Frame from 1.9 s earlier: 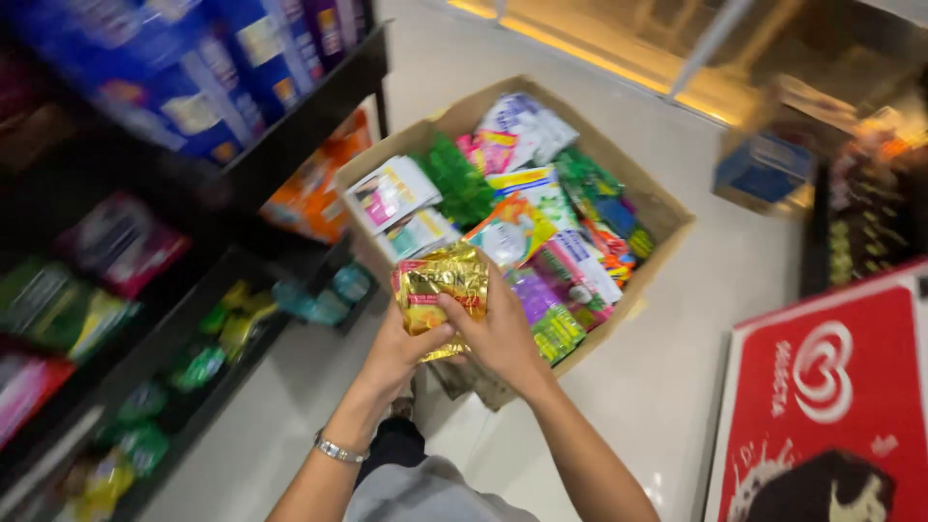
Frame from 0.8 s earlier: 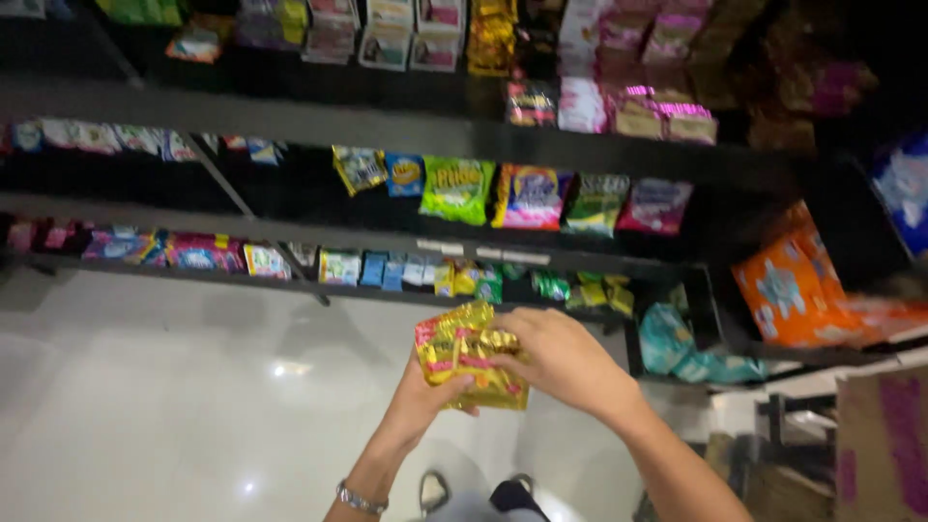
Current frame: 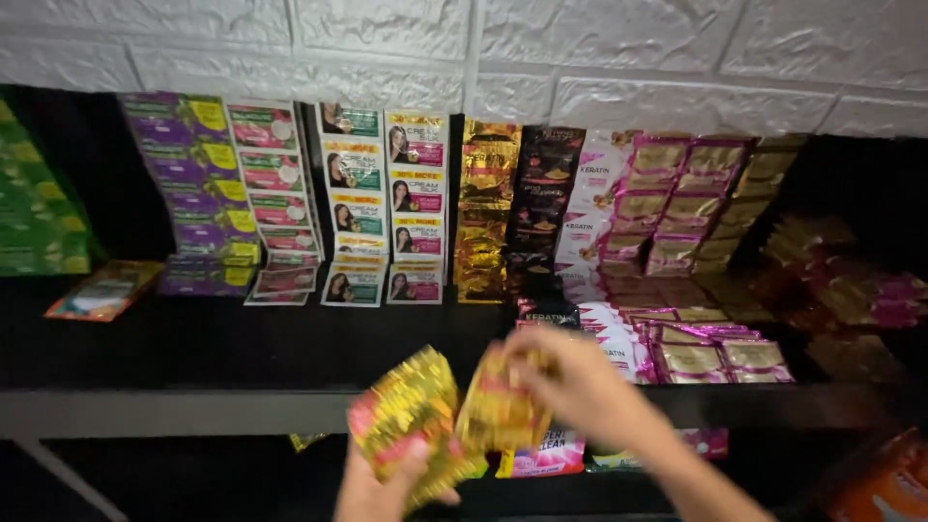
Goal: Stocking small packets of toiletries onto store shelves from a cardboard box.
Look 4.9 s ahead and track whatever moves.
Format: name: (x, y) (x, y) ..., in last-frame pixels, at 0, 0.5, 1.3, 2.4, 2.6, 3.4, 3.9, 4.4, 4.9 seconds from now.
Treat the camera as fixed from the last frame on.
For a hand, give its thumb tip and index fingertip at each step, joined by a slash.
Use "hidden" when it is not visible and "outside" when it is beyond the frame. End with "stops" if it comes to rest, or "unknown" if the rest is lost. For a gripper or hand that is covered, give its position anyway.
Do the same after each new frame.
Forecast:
stack of gold Keratin sachets: (409, 425) (390, 296) (448, 292) (428, 280) (441, 284) (407, 273) (417, 279) (420, 283) (436, 287)
gold Keratin sachet: (503, 402) (493, 281) hidden hidden hidden hidden hidden hidden hidden
left hand: (430, 438)/(408, 378) (386, 297)/(388, 274) (444, 295)/(445, 282) (425, 288)/(418, 280) (433, 284)/(433, 284) (402, 278)/(403, 267) (416, 281)/(418, 271) (416, 286)/(410, 269) (428, 290)/(422, 292)
right hand: (514, 369)/(510, 352) (483, 259)/(479, 249) (464, 275)/(462, 256) (470, 247)/(473, 230) (464, 288)/(462, 253) (494, 295)/(494, 275) (479, 337)/(456, 323) (468, 340)/(475, 329) (475, 256)/(474, 245)

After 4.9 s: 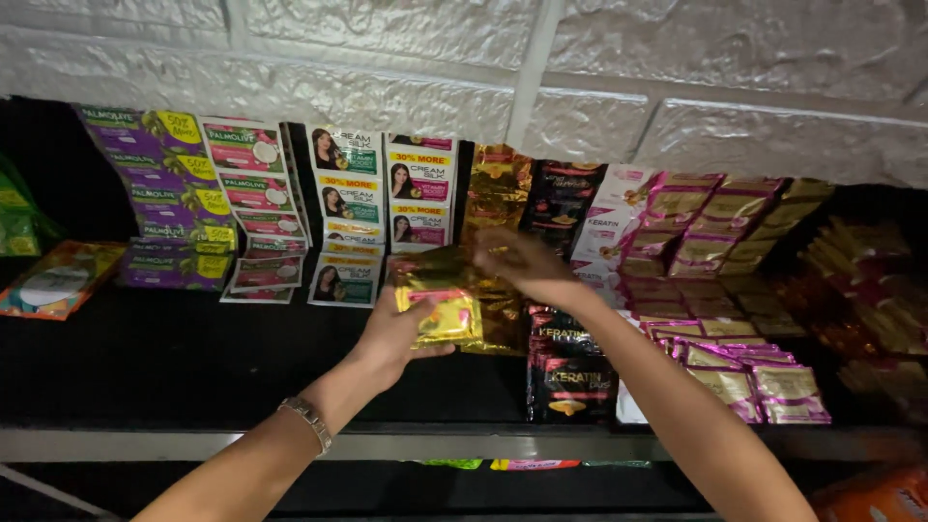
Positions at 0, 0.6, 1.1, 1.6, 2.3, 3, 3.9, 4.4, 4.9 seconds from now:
stack of gold Keratin sachets: (438, 299) (402, 284) (457, 319) (400, 282) (484, 356) (490, 360) (524, 405) hidden hidden
left hand: (428, 297)/(420, 297) (390, 286)/(394, 280) (450, 311)/(445, 292) (393, 289)/(394, 269) (472, 356)/(455, 318) (480, 380)/(471, 316) outside unknown
right hand: (483, 258)/(481, 243) (504, 312)/(501, 283) (475, 299)/(471, 266) (491, 309)/(489, 294) (487, 336)/(496, 308) (491, 327)/(481, 305) outside unknown

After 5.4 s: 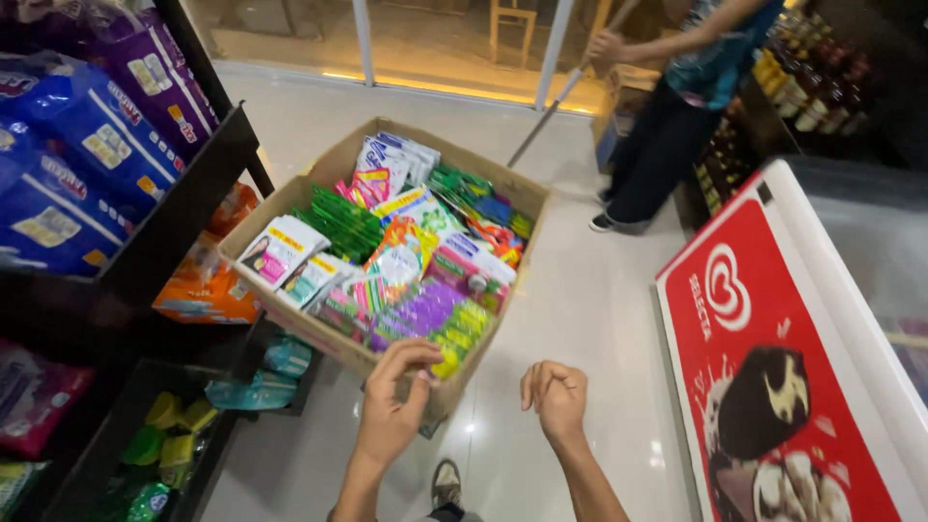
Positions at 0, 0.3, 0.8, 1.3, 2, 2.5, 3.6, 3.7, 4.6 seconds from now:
stack of white and pink Cream Silk sachets: (284, 249) (284, 249) (284, 249) (284, 249) (284, 249) (286, 232) (292, 244) (294, 239) (301, 225)
left hand: (425, 368)/(434, 356) (414, 297)/(419, 286) (417, 353)/(404, 342) (471, 460)/(451, 455) (327, 422)/(310, 404) (277, 241)/(261, 225) (259, 244)/(260, 217) (261, 242)/(261, 218) (218, 176)/(270, 186)
right hand: (543, 385)/(546, 401) (488, 269)/(480, 260) (434, 310)/(422, 310) (444, 386)/(430, 390) (403, 331)/(390, 321) (339, 227)/(330, 237) (280, 235)/(294, 226) (274, 243)/(293, 224) (290, 204)/(298, 182)

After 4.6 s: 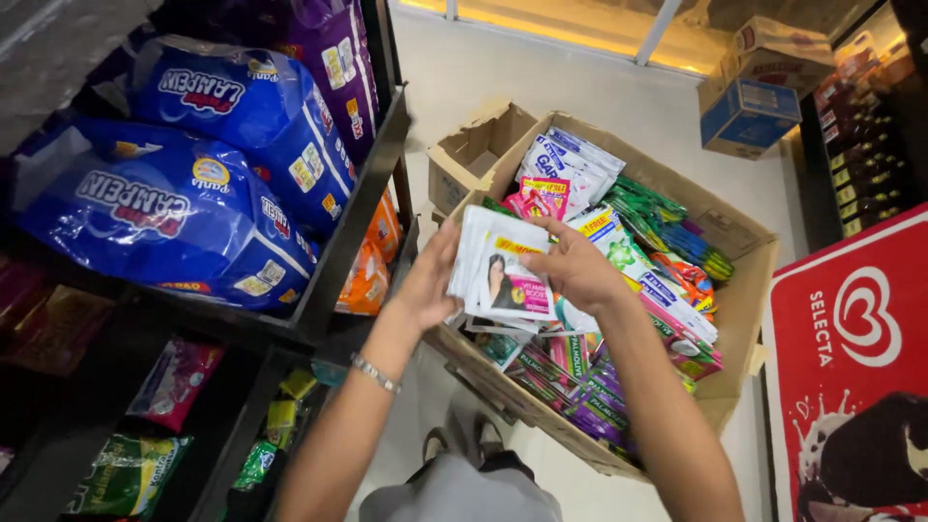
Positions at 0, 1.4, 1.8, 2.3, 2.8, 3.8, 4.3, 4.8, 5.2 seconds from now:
stack of white and pink Cream Silk sachets: (505, 267) outside outside outside outside outside outside outside outside
left hand: (449, 223)/(490, 227) outside outside outside outside outside outside outside outside
right hand: (525, 260)/(521, 225) outside outside outside outside outside outside outside outside

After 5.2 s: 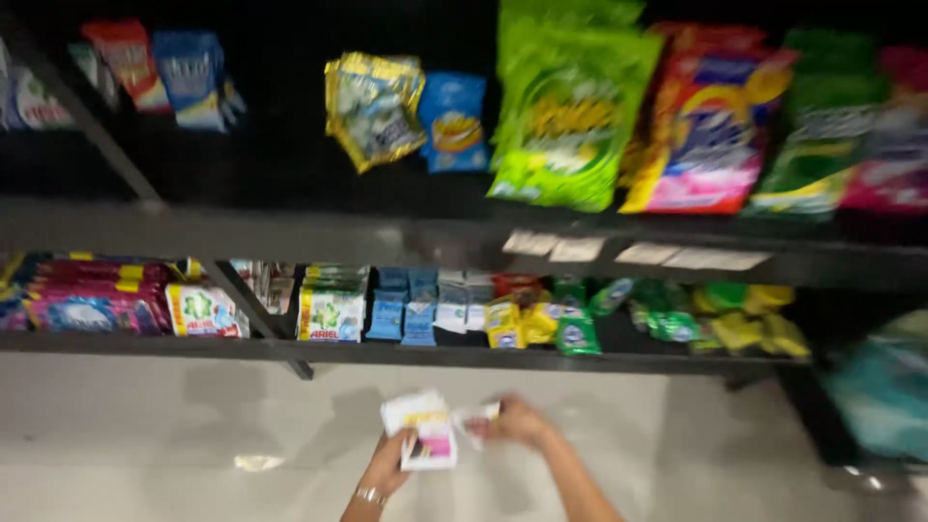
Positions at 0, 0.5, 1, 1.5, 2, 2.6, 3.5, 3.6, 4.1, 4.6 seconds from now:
stack of white and pink Cream Silk sachets: (422, 431) (641, 250) outside outside outside outside outside outside outside outside
white and pink Cream Silk sachet: (477, 422) outside hidden outside outside hidden hidden hidden hidden hidden
left hand: (414, 429)/(417, 413) (625, 231)/(595, 195) outside outside outside outside outside outside outside outside
right hand: (475, 428)/(484, 415) outside unknown

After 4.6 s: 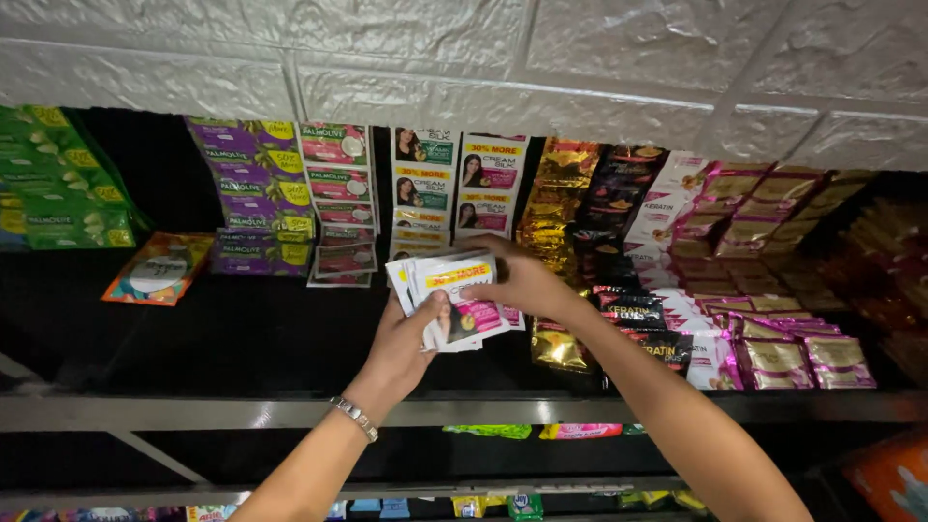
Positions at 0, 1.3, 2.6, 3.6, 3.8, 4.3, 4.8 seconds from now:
stack of white and pink Cream Silk sachets: (450, 299) (425, 304) (386, 295) (403, 302) (384, 299) (459, 318) (393, 303)
left hand: (439, 296)/(432, 278) (422, 300)/(395, 274) (378, 298)/(356, 274) (412, 310)/(403, 287) (380, 303)/(367, 281) (451, 317)/(442, 287) (381, 309)/(360, 283)
right hand: (466, 296)/(462, 245) (482, 276)/(494, 243) (496, 306)/(499, 283) (488, 292)/(487, 284) (511, 308)/(511, 295) (476, 314)/(474, 268) (509, 338)/(515, 300)

